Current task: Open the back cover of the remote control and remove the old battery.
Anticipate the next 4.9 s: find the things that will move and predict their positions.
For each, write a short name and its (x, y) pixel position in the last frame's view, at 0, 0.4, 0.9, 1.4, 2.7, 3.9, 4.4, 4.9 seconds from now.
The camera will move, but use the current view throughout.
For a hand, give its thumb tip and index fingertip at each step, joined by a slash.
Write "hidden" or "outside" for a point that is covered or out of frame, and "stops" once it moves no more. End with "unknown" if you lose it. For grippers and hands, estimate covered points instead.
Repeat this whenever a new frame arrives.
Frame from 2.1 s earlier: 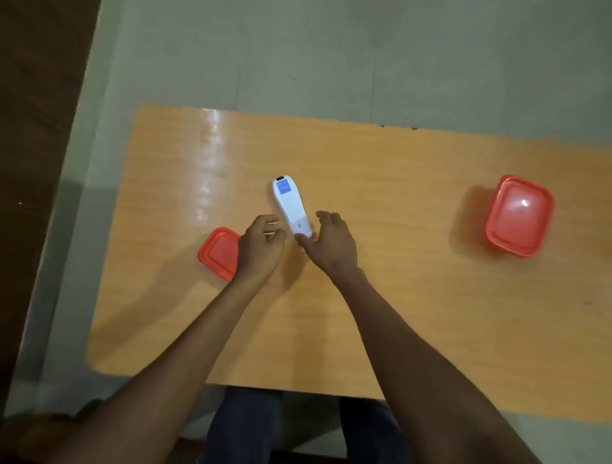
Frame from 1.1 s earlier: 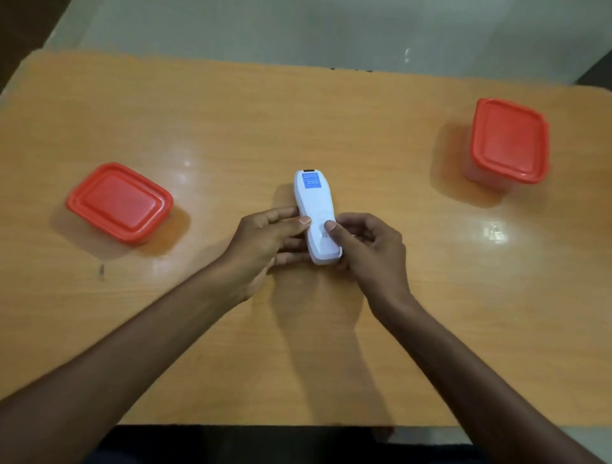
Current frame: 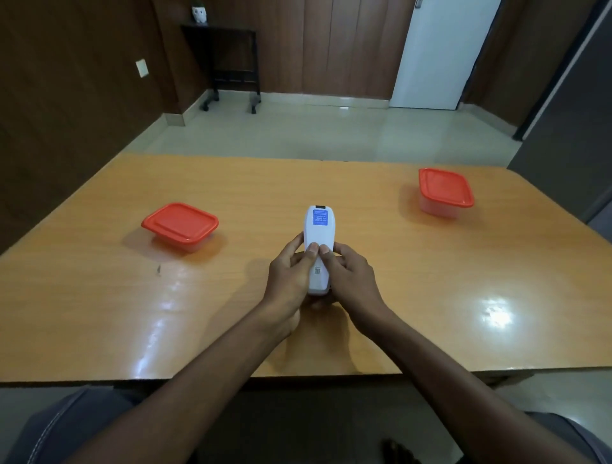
white remote control: (319, 249) (315, 247) (320, 237) (295, 233) (309, 245) (302, 248) (297, 239) (311, 242)
white battery cover: (318, 272) (315, 268) (320, 260) (325, 252) (363, 250) stops
dark green battery: hidden hidden hidden hidden hidden (310, 265) (316, 252) (336, 233)
left hand: (316, 242)/(308, 230) (312, 245)/(303, 229) (318, 234)/(317, 225) (301, 235)/(293, 233) (312, 241)/(306, 236) (305, 240)/(300, 238) (300, 244)/(295, 237) (312, 243)/(306, 239)
right hand: (321, 244)/(321, 243) (319, 245)/(317, 233) (324, 238)/(322, 222) (314, 261)/(322, 244) (313, 260)/(316, 258) (340, 263)/(339, 263) (325, 260)/(327, 252) (350, 230)/(357, 228)

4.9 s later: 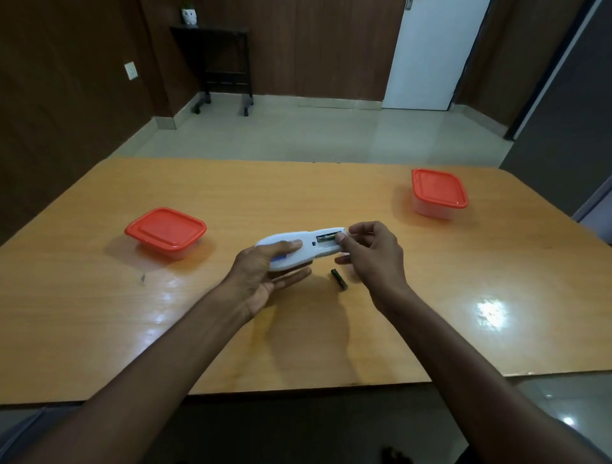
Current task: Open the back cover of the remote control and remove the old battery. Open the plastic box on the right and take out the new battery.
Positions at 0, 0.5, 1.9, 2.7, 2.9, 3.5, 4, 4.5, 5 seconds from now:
white remote control: (302, 247) (307, 261) (312, 250) (300, 264) (298, 259) (300, 273) (303, 268) stops
dark green battery: (328, 237) (323, 236) hidden (342, 255) (342, 265) (342, 279) stops
larger clear plastic box: (436, 204) (436, 204) (436, 204) (436, 204) (436, 204) (436, 204) (436, 204) (437, 204) (359, 234)
larger red lid: (439, 188) (439, 188) (439, 188) (439, 188) (439, 188) (439, 188) (439, 188) (442, 185) (366, 214)
left hand: (303, 249)/(297, 244) (320, 266)/(315, 241) (321, 268)/(313, 228) (305, 273)/(288, 248) (300, 263)/(284, 247) (296, 255)/(273, 240) (364, 218)/(357, 217) (429, 207)/(425, 204) (350, 189)/(339, 191)
right hand: (342, 234)/(349, 232) (338, 234)/(336, 224) (325, 235)/(326, 242) (346, 253)/(341, 254) (358, 272)/(351, 276) (359, 277)/(348, 284) (417, 217)/(419, 217) (452, 213)/(449, 209) (422, 248)/(414, 237)

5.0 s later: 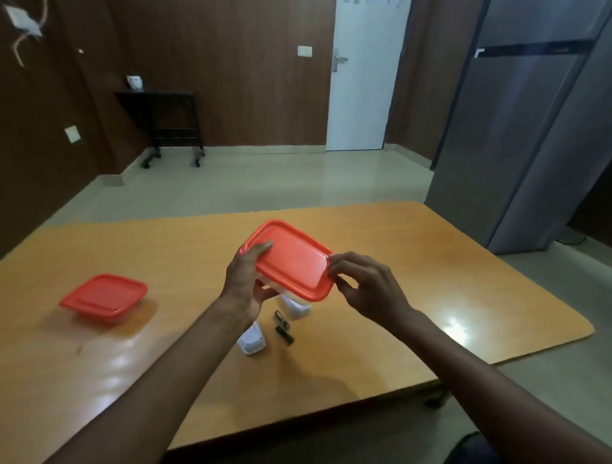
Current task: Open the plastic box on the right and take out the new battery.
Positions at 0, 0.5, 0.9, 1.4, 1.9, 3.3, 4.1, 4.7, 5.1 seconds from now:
larger clear plastic box: (285, 277) (247, 322) (241, 316) (237, 320) (232, 325) (278, 304) (347, 297) stops
larger red lid: (290, 259) (253, 303) (242, 298) (239, 300) (237, 290) (323, 262) stops
left hand: (271, 241)/(266, 242) (210, 294)/(223, 290) (162, 290)/(232, 285) (189, 292)/(241, 289) (198, 290)/(240, 284) (260, 299)/(252, 286) (293, 297)/(308, 306) (267, 316)/(272, 308) (272, 336)/(284, 326)
right hand: (338, 282)/(330, 274) (215, 344)/(246, 298) (202, 355)/(224, 302) (210, 345)/(226, 307) (224, 316)/(233, 300) (356, 269)/(355, 271) (368, 290)/(369, 294) (318, 293)/(319, 285) (286, 317)/(277, 318)

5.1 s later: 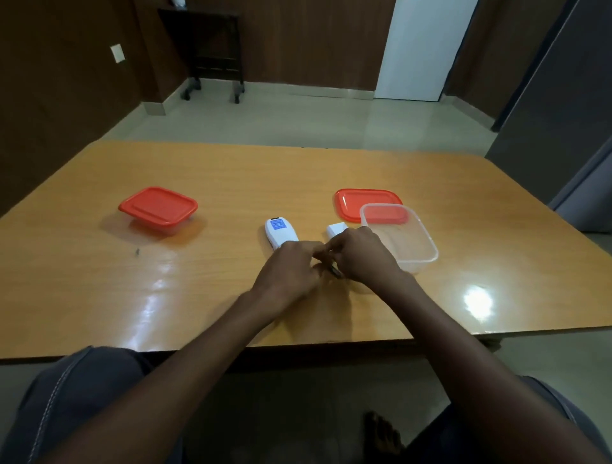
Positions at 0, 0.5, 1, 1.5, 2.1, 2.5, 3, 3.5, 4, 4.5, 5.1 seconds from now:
dark green battery: (334, 271) (336, 272) (393, 228) (387, 248) (387, 248) (387, 248) hidden hidden hidden hidden hidden
dark green battery: (336, 245) (342, 235) (406, 234) (407, 246) (407, 246) (407, 246) hidden hidden hidden hidden hidden
larger clear plastic box: (399, 237) (399, 237) (399, 237) (399, 237) (399, 237) (399, 237) (399, 237) (399, 237) (400, 251) (398, 251) (404, 246)
larger red lid: (370, 206) (370, 206) (370, 206) (370, 206) (373, 192) (407, 157) (400, 229) (395, 232) (394, 232) (392, 231) (399, 236)
left hand: (320, 266)/(332, 258) (329, 269)/(333, 261) (400, 231)/(393, 223) (386, 208)/(382, 212) (355, 195)/(343, 188) (392, 164)/(406, 140) (375, 222)/(356, 216) (374, 233)/(365, 220) (374, 231)/(370, 227) (369, 232)/(374, 234) (402, 176)/(395, 199)
right hand: (334, 251)/(323, 251) (347, 245)/(348, 234) (416, 238)/(411, 231) (414, 226)/(412, 223) (401, 199)/(408, 198) (443, 147)/(420, 170) (437, 213)/(426, 214) (432, 230)/(426, 242) (428, 226)/(425, 225) (427, 222)/(429, 228) (434, 187)/(430, 212)

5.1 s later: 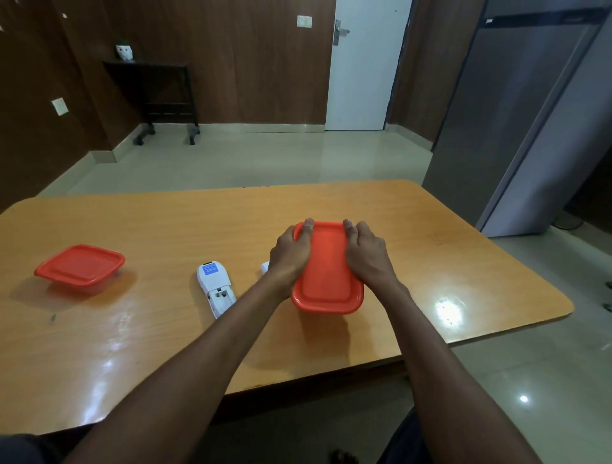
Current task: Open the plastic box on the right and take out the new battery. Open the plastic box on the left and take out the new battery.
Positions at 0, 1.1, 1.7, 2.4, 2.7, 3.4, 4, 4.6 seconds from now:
larger clear plastic box: (327, 277) (347, 262) (391, 203) (392, 194) stops
larger red lid: (327, 267) (346, 245) (388, 190) (393, 183) stops
smaller clear plastic box: (83, 278) (83, 278) (83, 278) (83, 278) (83, 278) (84, 280) (193, 299) (207, 294)
smaller red lid: (80, 265) (80, 265) (80, 265) (80, 265) (80, 265) (83, 264) (197, 278) (213, 277)
left hand: (313, 214)/(314, 234) (335, 252)/(334, 257) (378, 208)/(380, 194) (338, 207)/(340, 203) (208, 240)/(213, 233) (42, 298)/(52, 296) (182, 276)/(191, 268) (155, 263)/(208, 257)
right hand: (346, 220)/(348, 243) (376, 235)/(382, 244) (417, 198)/(410, 199) (366, 198)/(364, 201) (248, 243)/(250, 247) (77, 290)/(101, 261) (209, 303)/(205, 272) (187, 309)/(193, 277)

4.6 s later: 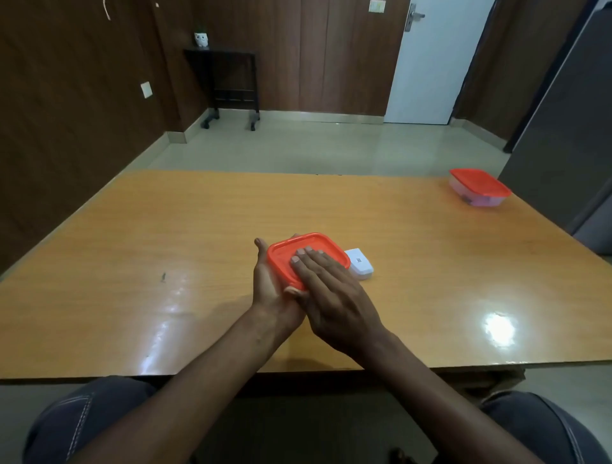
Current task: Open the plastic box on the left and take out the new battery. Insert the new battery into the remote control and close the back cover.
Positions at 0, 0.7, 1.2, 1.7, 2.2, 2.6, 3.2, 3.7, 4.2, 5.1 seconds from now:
smaller clear plastic box: (304, 274) (298, 266) (246, 269) (216, 297) (212, 302) (209, 306) (217, 304) stops
smaller red lid: (308, 258) (322, 217) (305, 221) (235, 242) stops
red battery: hidden (307, 253) (260, 264) (228, 283) (226, 284) (223, 291) (281, 263) (344, 283) (342, 271) (313, 283)
red battery: hidden (321, 263) (260, 270) (231, 290) (228, 291) (225, 295) (284, 265) (346, 287) (341, 291) hidden
left hand: (261, 238)/(306, 238) (266, 230)/(304, 237) (227, 249)/(253, 241) (203, 288)/(197, 273) (195, 285)/(193, 271) (196, 287)/(195, 275) (238, 265)/(238, 259) (324, 297)/(307, 270) (322, 298)/(306, 279) (320, 295)/(305, 277)
right hand: (294, 284)/(298, 256) (335, 217)/(333, 210) (343, 203)/(332, 213) (260, 242)/(261, 247) (224, 288)/(219, 278) (213, 293)/(221, 281) (285, 269)/(287, 262) (344, 286)/(346, 284) (344, 272)/(339, 262) (319, 286)/(321, 289)

